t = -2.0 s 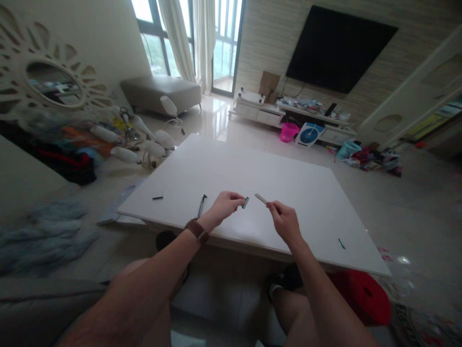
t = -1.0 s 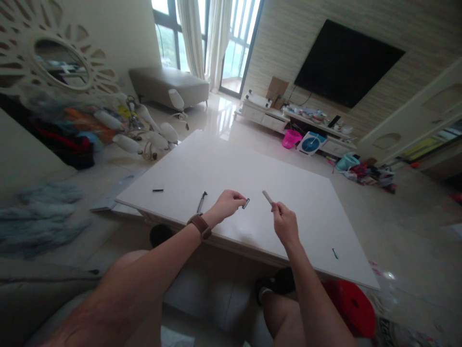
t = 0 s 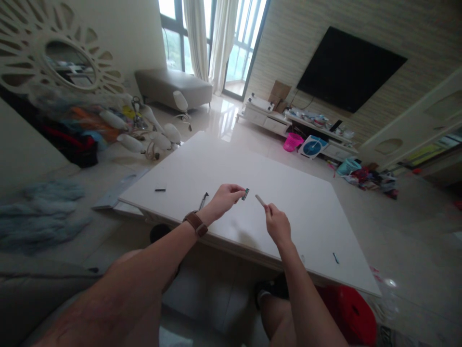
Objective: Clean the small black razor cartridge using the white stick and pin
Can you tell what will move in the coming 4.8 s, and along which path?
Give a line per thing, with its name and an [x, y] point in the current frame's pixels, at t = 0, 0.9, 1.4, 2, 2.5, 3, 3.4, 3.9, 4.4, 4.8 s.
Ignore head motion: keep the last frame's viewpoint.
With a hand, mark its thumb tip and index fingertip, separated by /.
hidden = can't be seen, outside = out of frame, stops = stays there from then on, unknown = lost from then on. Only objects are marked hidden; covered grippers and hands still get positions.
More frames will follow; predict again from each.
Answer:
small black razor cartridge: [245, 194] [245, 201] [247, 202] [251, 205] [254, 200] [254, 199] [252, 199] [253, 198] [251, 198] [249, 196]
left hand: [246, 195]/[247, 197] [246, 198]/[248, 200] [247, 201]/[249, 204] [252, 205]/[253, 207] [256, 199]/[255, 200] [255, 198]/[254, 199] [253, 198]/[253, 200] [253, 199]/[253, 201] [252, 197]/[251, 198] [252, 195]/[250, 195]
right hand: [266, 206]/[266, 215] [258, 206]/[258, 215] [265, 207]/[269, 219] [268, 204]/[269, 216] [262, 203]/[261, 217] [260, 204]/[260, 217] [261, 204]/[260, 217] [261, 204]/[260, 217] [257, 204]/[257, 217] [255, 206]/[254, 219]

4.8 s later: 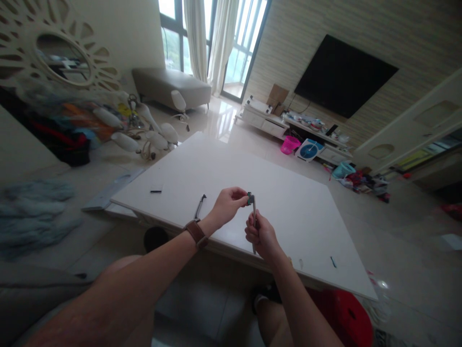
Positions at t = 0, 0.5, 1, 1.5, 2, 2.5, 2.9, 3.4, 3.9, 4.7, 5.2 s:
white stick brush: [254, 210] [253, 209] [252, 208] [254, 207] [252, 205] [254, 207] [250, 206] [253, 209] [253, 208] [256, 207] [266, 202]
right hand: [254, 209]/[253, 222] [254, 207]/[252, 222] [255, 208]/[250, 223] [257, 207]/[251, 222] [256, 207]/[250, 221] [256, 208]/[251, 222] [253, 208]/[248, 222] [255, 209]/[250, 223] [255, 209]/[250, 223] [268, 210]/[264, 220] [270, 208]/[265, 215]

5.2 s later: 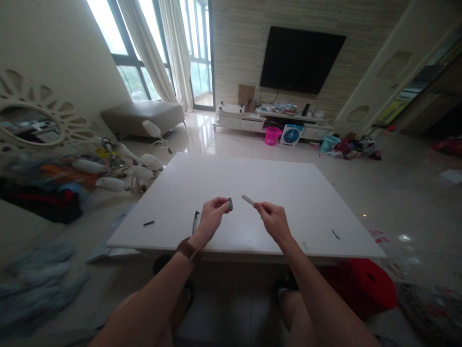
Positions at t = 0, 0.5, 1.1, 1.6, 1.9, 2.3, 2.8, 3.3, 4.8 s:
white stick brush: [249, 200] [237, 208] [234, 214] [242, 206] [243, 206] [239, 209] [244, 205] [237, 211] [242, 206]
right hand: [253, 206]/[252, 213] [246, 210]/[247, 219] [245, 213]/[246, 222] [247, 211]/[248, 221] [248, 211]/[247, 219] [246, 212]/[247, 221] [248, 210]/[248, 219] [247, 212]/[248, 221] [249, 210]/[249, 218]

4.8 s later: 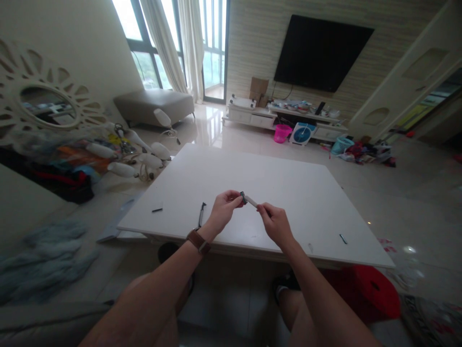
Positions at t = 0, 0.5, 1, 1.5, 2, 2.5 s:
small black razor cartridge: [243, 198] [243, 198] [244, 200] [246, 201] [251, 207] [254, 207]
white stick brush: [252, 201] [252, 202] [254, 200] [258, 197] [260, 200] [266, 201]
left hand: [245, 197]/[243, 197] [245, 197]/[242, 197] [247, 197]/[244, 198] [248, 199]/[246, 200] [253, 206]/[251, 206] [253, 206]/[255, 207]
right hand: [260, 206]/[258, 215] [258, 207]/[257, 215] [262, 204]/[260, 212] [264, 202]/[262, 212] [251, 214]/[254, 206] [252, 215]/[252, 201]

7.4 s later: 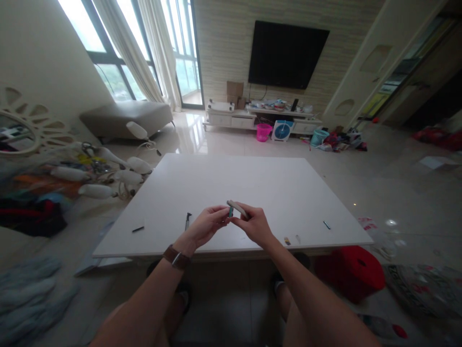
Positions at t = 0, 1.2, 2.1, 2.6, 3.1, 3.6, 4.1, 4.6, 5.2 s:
small black razor cartridge: [231, 211] [223, 207] stops
white stick brush: [238, 207] [230, 207] [234, 205] [232, 207] [245, 195] [234, 210] [250, 193] [250, 195] [241, 200]
right hand: [230, 219]/[229, 202] [238, 208]/[234, 207] [242, 207]/[239, 206] [243, 205]/[240, 205] [246, 202]/[244, 202] [247, 206]/[245, 205] [252, 200]/[253, 202] [251, 202]/[250, 203] [246, 206]/[244, 206]

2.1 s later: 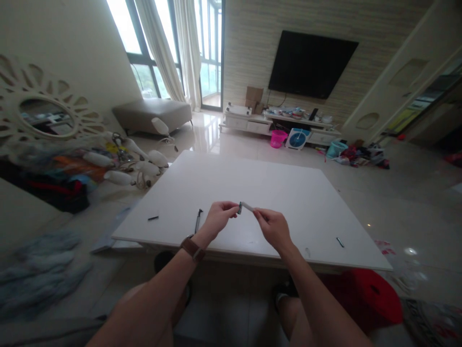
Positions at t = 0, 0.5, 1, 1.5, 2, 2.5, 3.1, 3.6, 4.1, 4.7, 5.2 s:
white stick brush: [248, 207] [246, 209] [260, 199] [248, 212] [265, 197] [265, 199] [256, 203] [254, 205] [247, 206] stops
right hand: [257, 210]/[253, 209] [257, 209]/[254, 208] [261, 206]/[258, 206] [261, 210]/[259, 209] [267, 205]/[266, 207] [266, 206]/[263, 207] [261, 210]/[257, 209] [261, 209]/[257, 208] [255, 211]/[250, 210] [254, 213]/[249, 213] [252, 214]/[247, 213]

